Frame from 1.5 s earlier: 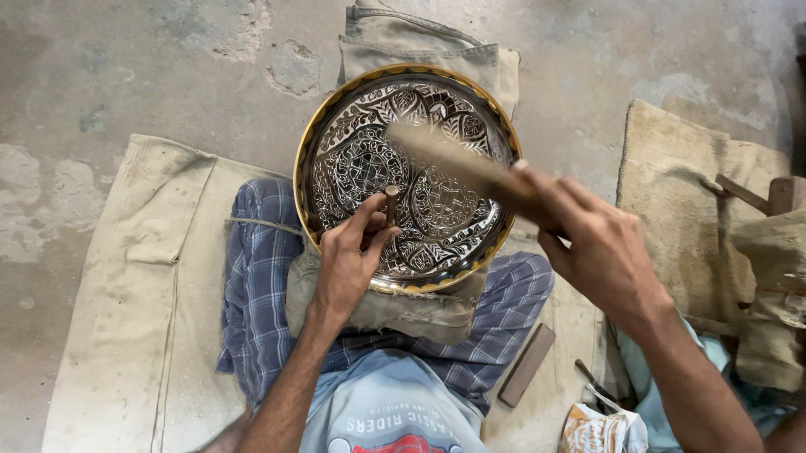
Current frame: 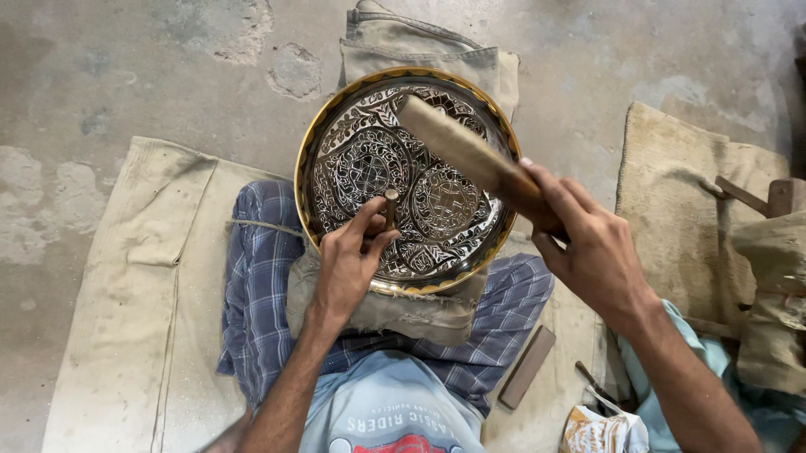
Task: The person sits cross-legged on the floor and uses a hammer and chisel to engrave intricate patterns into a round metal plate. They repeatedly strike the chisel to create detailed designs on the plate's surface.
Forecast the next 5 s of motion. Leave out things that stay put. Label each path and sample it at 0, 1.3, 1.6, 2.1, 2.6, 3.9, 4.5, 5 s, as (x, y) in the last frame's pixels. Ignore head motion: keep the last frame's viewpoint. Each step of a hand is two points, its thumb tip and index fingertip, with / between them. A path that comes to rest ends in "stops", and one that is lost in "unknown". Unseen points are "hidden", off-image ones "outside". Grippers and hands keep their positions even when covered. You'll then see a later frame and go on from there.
wooden mallet stick: (497, 175) (499, 178) (512, 212) (513, 212) (514, 212) (516, 208) (502, 192) (501, 188)

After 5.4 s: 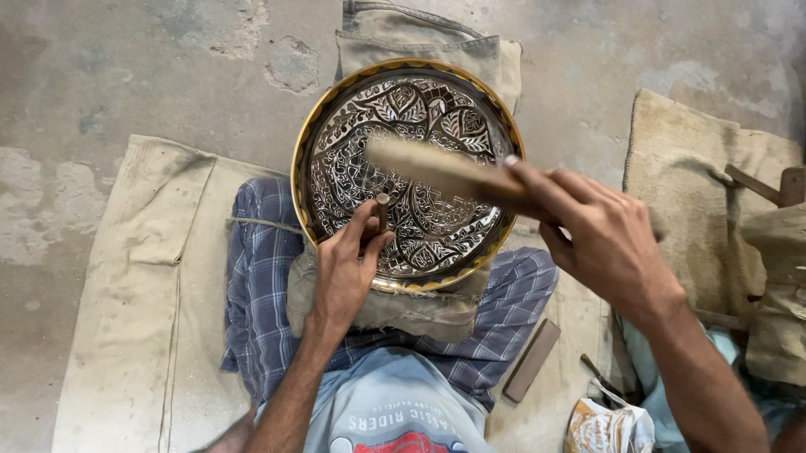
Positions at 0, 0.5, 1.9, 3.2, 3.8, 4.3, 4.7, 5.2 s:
wooden mallet stick: (499, 187) (512, 201) (504, 208) (515, 225) (507, 241) (535, 224) (506, 239) (533, 221)
small metal chisel: (382, 216) (379, 215) (405, 215) (421, 224) stops
left hand: (388, 236)/(381, 202) (388, 237)/(378, 202) (397, 239)/(403, 203) (408, 250)/(426, 215) stops
right hand: (540, 213)/(507, 172) (541, 217)/(508, 171) (539, 239)/(525, 184) (517, 269)/(537, 230) (527, 272)/(534, 237) (529, 261)/(556, 220) (535, 265)/(535, 221) (536, 259)/(556, 210)

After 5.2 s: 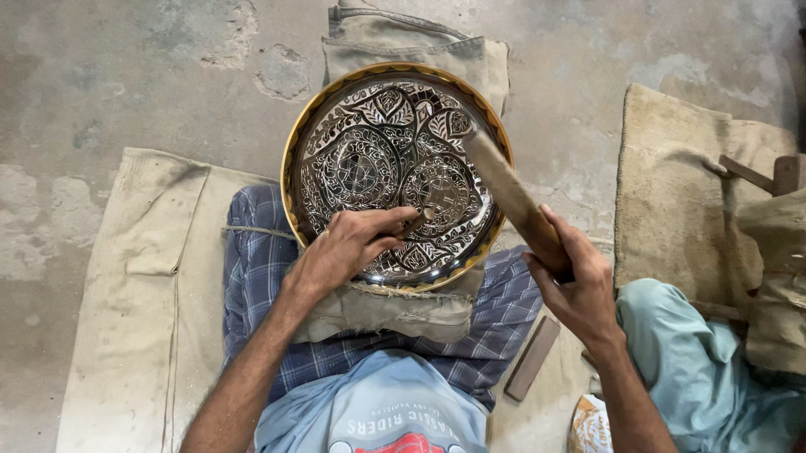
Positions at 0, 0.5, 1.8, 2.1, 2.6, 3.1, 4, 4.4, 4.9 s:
wooden mallet stick: (525, 218) (517, 225) (511, 230) (514, 232) (526, 211) (532, 211) (516, 215) (514, 225) (533, 203)
right hand: (530, 256)/(547, 206) (529, 255)/(543, 205) (533, 251)/(529, 209) (545, 258)/(528, 209) (535, 249)/(526, 204) (536, 254)/(534, 214) (534, 247)/(524, 201) (550, 251)/(526, 200) (540, 245)/(531, 191)

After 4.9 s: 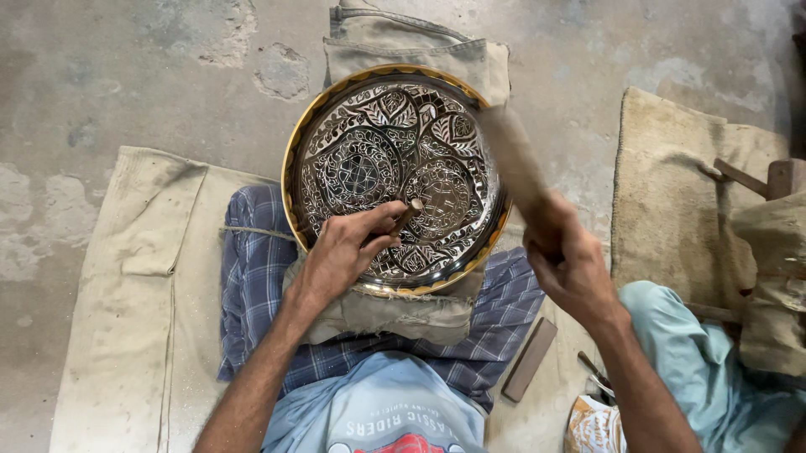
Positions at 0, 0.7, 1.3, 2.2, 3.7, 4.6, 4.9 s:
wooden mallet stick: (533, 204) (529, 206) (510, 214) (532, 194) (518, 187) (517, 185) (506, 190)
right hand: (539, 246)/(531, 192) (534, 243)/(536, 192) (539, 238)/(532, 192) (534, 237)/(544, 188) (537, 228)/(523, 182) (533, 228)/(521, 176) (535, 230)/(517, 179)

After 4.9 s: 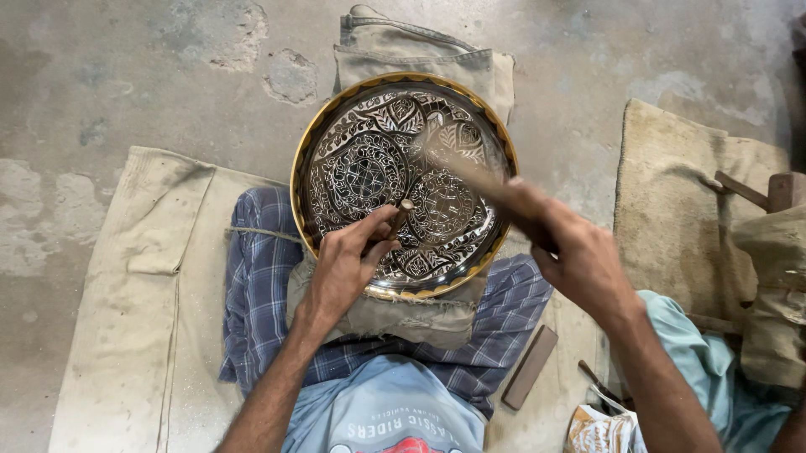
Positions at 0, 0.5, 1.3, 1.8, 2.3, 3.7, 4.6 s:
wooden mallet stick: (508, 200) (512, 204) (518, 214) (514, 216) (517, 190) (516, 217) (502, 230)
right hand: (535, 240)/(518, 189) (547, 230)/(531, 181) (551, 233)/(513, 186) (545, 234)/(515, 185) (544, 227)/(525, 174) (547, 241)/(509, 194) (531, 265)/(528, 225)

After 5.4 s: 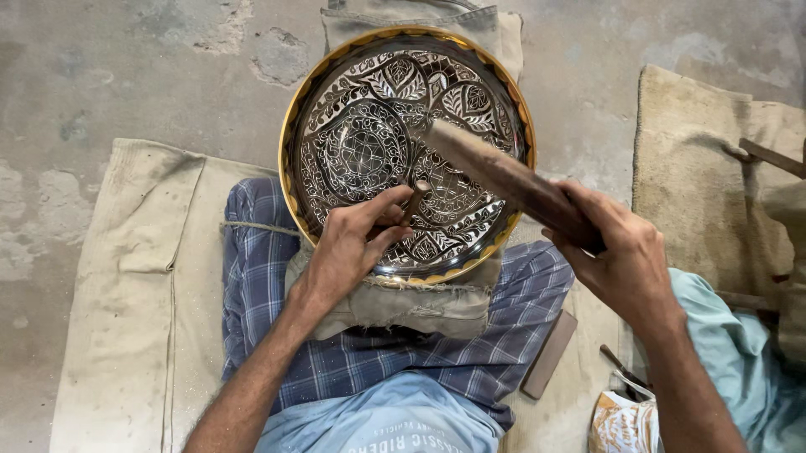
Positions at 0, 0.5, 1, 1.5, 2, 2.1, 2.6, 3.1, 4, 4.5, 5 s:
wooden mallet stick: (534, 195) (528, 190) (532, 184) (534, 208) (537, 194) (537, 206) (533, 193) (533, 203) (540, 188) (538, 216) (528, 213)
right hand: (546, 237)/(558, 180) (560, 234)/(549, 171) (555, 230)/(553, 168) (560, 235)/(545, 180) (556, 240)/(548, 187) (561, 236)/(554, 182) (552, 237)/(549, 174) (560, 241)/(545, 188) (549, 247)/(541, 187) (563, 243)/(550, 188) (558, 246)/(549, 188)

